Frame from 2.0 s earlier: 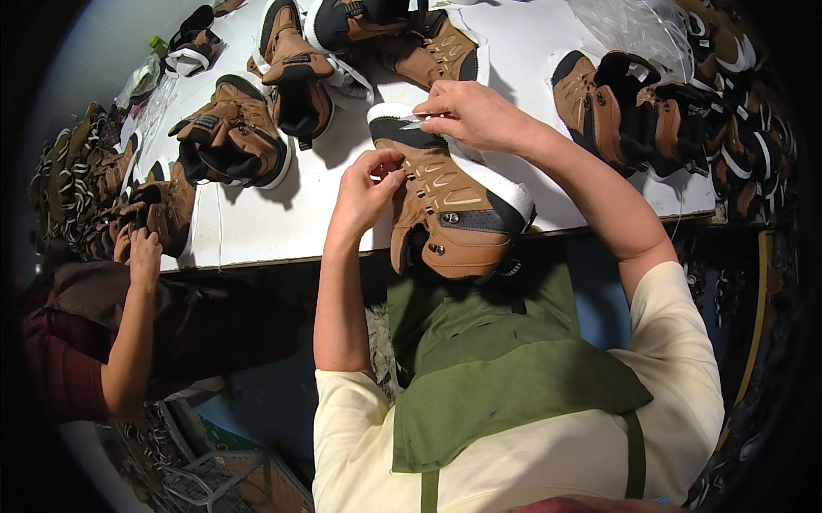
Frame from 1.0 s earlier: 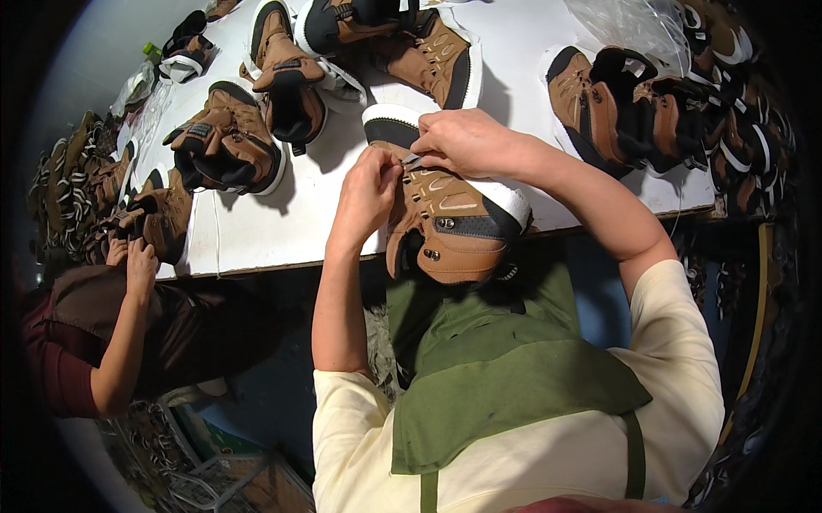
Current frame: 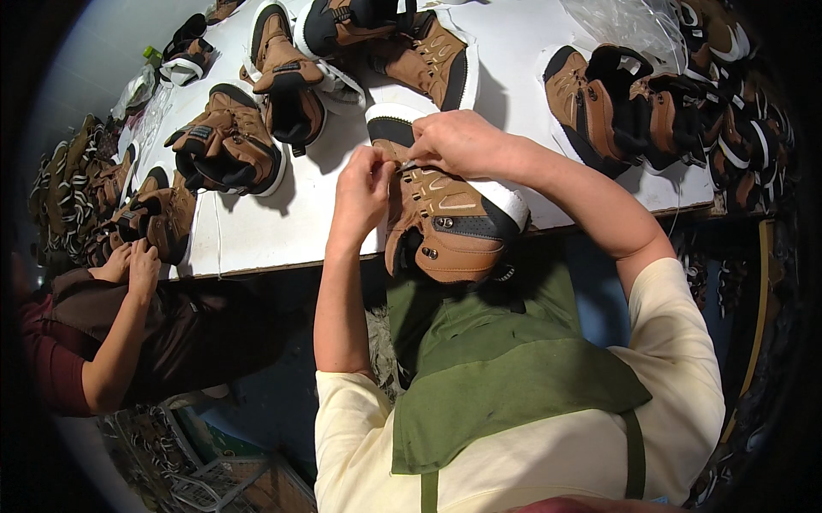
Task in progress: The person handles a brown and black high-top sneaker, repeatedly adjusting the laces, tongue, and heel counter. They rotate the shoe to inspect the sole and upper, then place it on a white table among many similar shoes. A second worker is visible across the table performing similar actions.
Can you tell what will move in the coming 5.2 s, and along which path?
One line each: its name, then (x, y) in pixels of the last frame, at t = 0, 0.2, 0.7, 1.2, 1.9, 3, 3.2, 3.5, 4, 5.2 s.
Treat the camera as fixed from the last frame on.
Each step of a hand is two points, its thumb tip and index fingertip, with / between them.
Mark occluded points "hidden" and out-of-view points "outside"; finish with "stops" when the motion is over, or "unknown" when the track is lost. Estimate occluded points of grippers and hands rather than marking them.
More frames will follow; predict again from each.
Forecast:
brown and black high-top sneaker upper: (450, 205) (445, 200) (450, 203) (447, 204) (447, 204) (446, 200) (448, 204) (457, 198) (488, 139) (528, 157)
small metal thread snips: (411, 164) (424, 156) (459, 136) (458, 140) (456, 144) (467, 135) (500, 167) (518, 176) (593, 176) (597, 144)
left hand: (387, 162)/(383, 162) (362, 213)/(359, 218) (401, 199)/(402, 183) (405, 189)/(409, 181) (391, 192)/(400, 187) (384, 211)/(379, 207) (412, 282)/(387, 229) (414, 258)/(385, 222) (441, 205)/(409, 162) (479, 212)/(454, 166)
right hand: (421, 162)/(419, 155) (427, 110)/(427, 105) (442, 155)/(457, 149) (441, 147)/(447, 150) (446, 152)/(450, 149) (465, 150)/(468, 146) (493, 179)/(501, 194) (513, 206)/(497, 190) (558, 205)/(560, 182) (573, 146)/(583, 140)

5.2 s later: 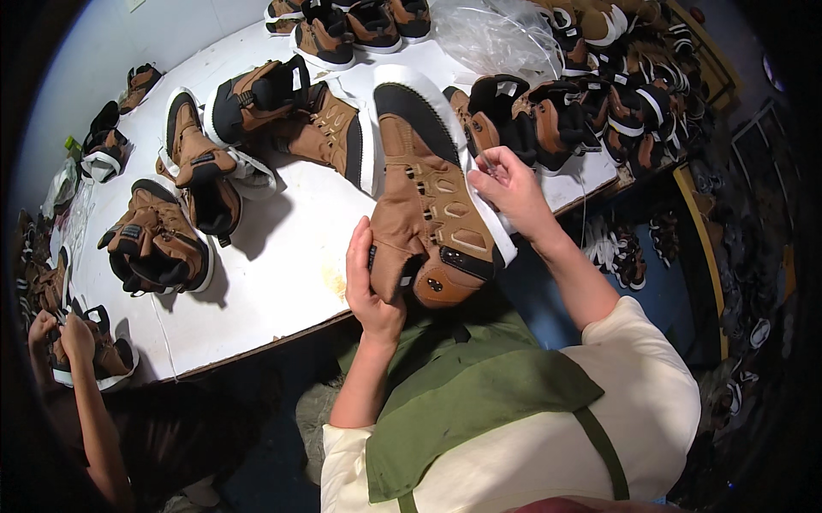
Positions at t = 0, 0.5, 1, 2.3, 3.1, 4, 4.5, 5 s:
brown and black high-top sneaker upper: (430, 199) (440, 195) (444, 201) (448, 226) (391, 214) (356, 249) (366, 249) (364, 250)
small metal thread snips: (489, 168) hidden hidden hidden hidden (423, 199) stops
left hand: (400, 260)/(367, 226) (434, 285)/(429, 252) (494, 321)/(511, 284) (381, 214)/(383, 224) (317, 233)/(324, 240) (293, 292)/(299, 293) stops
right hand: (468, 177)/(477, 168) (465, 178)/(457, 165) (455, 187)/(423, 186) (448, 215)/(409, 225) (436, 182)/(408, 188) (404, 202)/(394, 216) (409, 202)/(394, 209) (404, 201)/(387, 214)

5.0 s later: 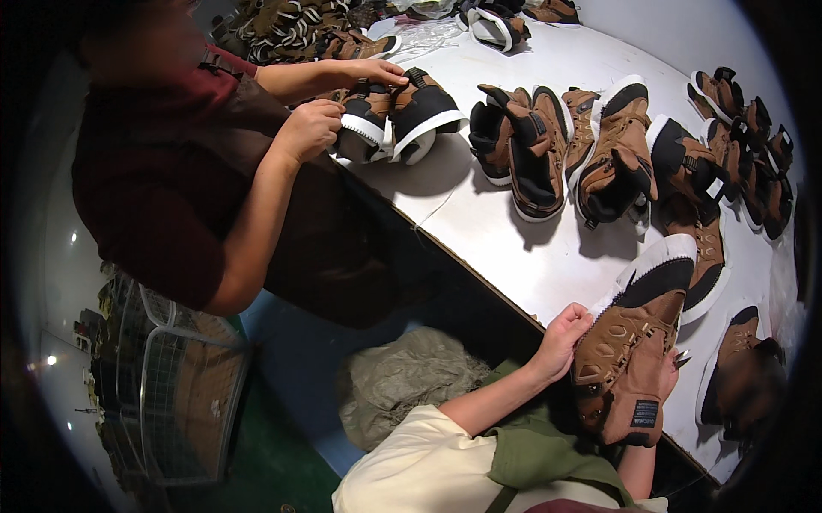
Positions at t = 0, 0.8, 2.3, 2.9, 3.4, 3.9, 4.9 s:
brown and black high-top sneaker upper: (633, 344) (630, 344) (630, 344) (628, 337) (629, 335) (634, 321) (714, 336)
left hand: (586, 316)/(588, 320) (586, 317)/(587, 321) (584, 317)/(586, 322) (585, 319)/(597, 317) (588, 323)/(597, 326) (596, 294)/(612, 294) (684, 369)/(702, 270)
right hand: (674, 346)/(657, 337) (674, 343)/(656, 335) (673, 345)/(656, 335) (669, 347)/(657, 347) (668, 347)/(657, 342) (676, 345)/(673, 335) (726, 371)/(723, 382)

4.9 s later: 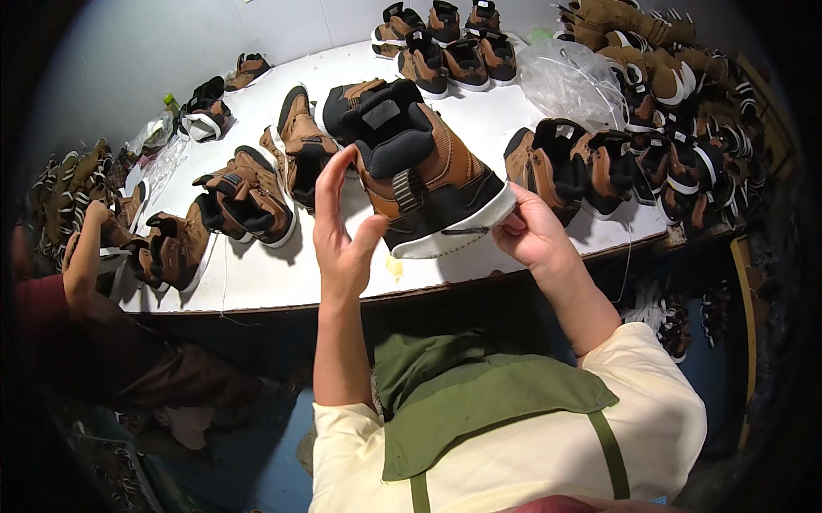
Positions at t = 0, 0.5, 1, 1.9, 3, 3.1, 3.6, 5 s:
brown and black high-top sneaker upper: (424, 173) (437, 182) (431, 204) (443, 205) (441, 203) (442, 203) (442, 205) (454, 180)
small metal thread snips: hidden hidden (539, 206) (544, 209) (540, 203) (542, 202) (540, 206) (575, 180)
left hand: (391, 213)/(345, 155) (413, 174)/(397, 152) (394, 156)/(400, 155) (408, 157)/(417, 163) (412, 157)/(420, 163) (410, 159)/(418, 165) (409, 163)/(417, 168) (418, 127)/(427, 136)
right hand: (497, 179)/(502, 187) (523, 169)/(516, 183) (505, 216)/(510, 241) (497, 207)/(514, 229) (495, 204)/(512, 226) (494, 205)/(512, 228) (494, 211)/(510, 232) (528, 175)/(533, 168)

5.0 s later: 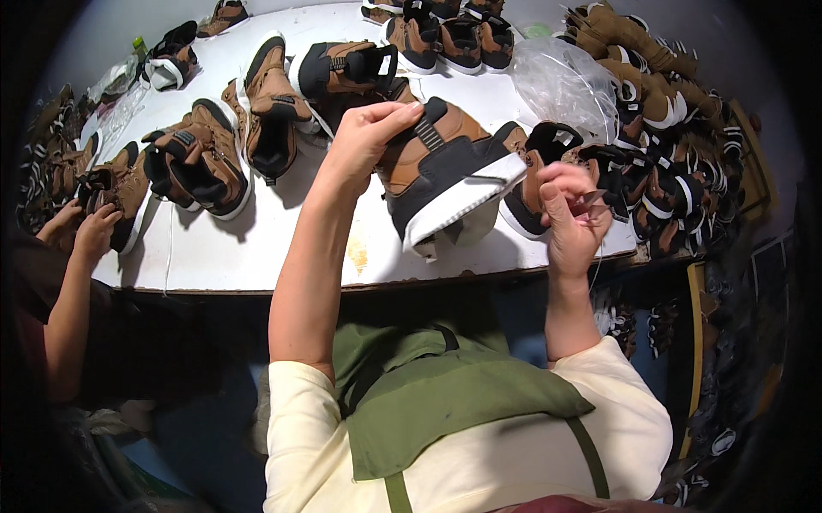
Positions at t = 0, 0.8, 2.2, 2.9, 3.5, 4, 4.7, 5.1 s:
brown and black high-top sneaker upper: (447, 173) (430, 185) (456, 236) (467, 255) (469, 243) (452, 254) (430, 225) (435, 230)
small metal thread snips: (587, 203) (492, 172) (477, 171) (470, 224) hidden hidden (441, 130) (445, 127)
left hand: (418, 106)/(422, 117) (424, 200)/(422, 179) (412, 250)/(396, 232) (438, 273)/(422, 259) (423, 256)/(430, 251) (399, 264)/(396, 251) (409, 293)/(410, 299) (444, 280)/(442, 283)
right hand: (538, 187)/(543, 180) (469, 191)/(467, 151) (457, 217)/(460, 191) (479, 249)/(478, 229) (496, 235)/(500, 230) (455, 180)/(473, 194) (407, 161)/(450, 166) (412, 158)/(443, 161)

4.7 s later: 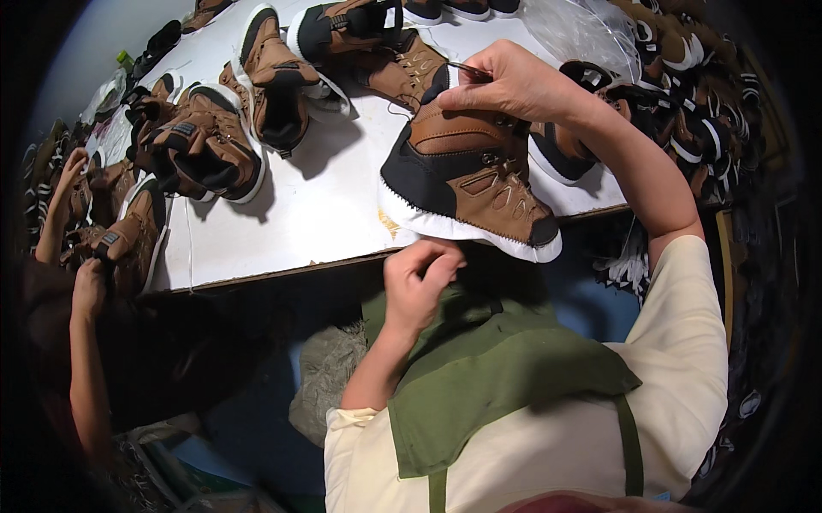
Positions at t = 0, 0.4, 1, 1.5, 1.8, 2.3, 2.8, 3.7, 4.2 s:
brown and black high-top sneaker upper: (469, 177) (474, 182) (470, 166) (479, 165) (482, 168) (478, 148) (533, 142) (524, 181) (520, 178)
small metal thread snips: (470, 72) (472, 70) (474, 64) (460, 69) (451, 72) (515, 69) (556, 99) (607, 145) (621, 168)
left hand: (453, 254)/(454, 259) (488, 236)/(485, 239) (496, 232)/(493, 224) (494, 222)/(497, 217) (496, 224)/(498, 216) (506, 219)/(528, 191) (430, 173)/(474, 151) (530, 219)/(524, 243) (505, 222)/(511, 195)
right hand: (436, 109)/(484, 111) (441, 106)/(474, 107) (438, 96)/(468, 100) (424, 100)/(463, 97) (415, 87)/(445, 98) (486, 66)/(515, 80) (629, 109)/(594, 121) (575, 154)/(568, 152) (585, 187)/(577, 160)

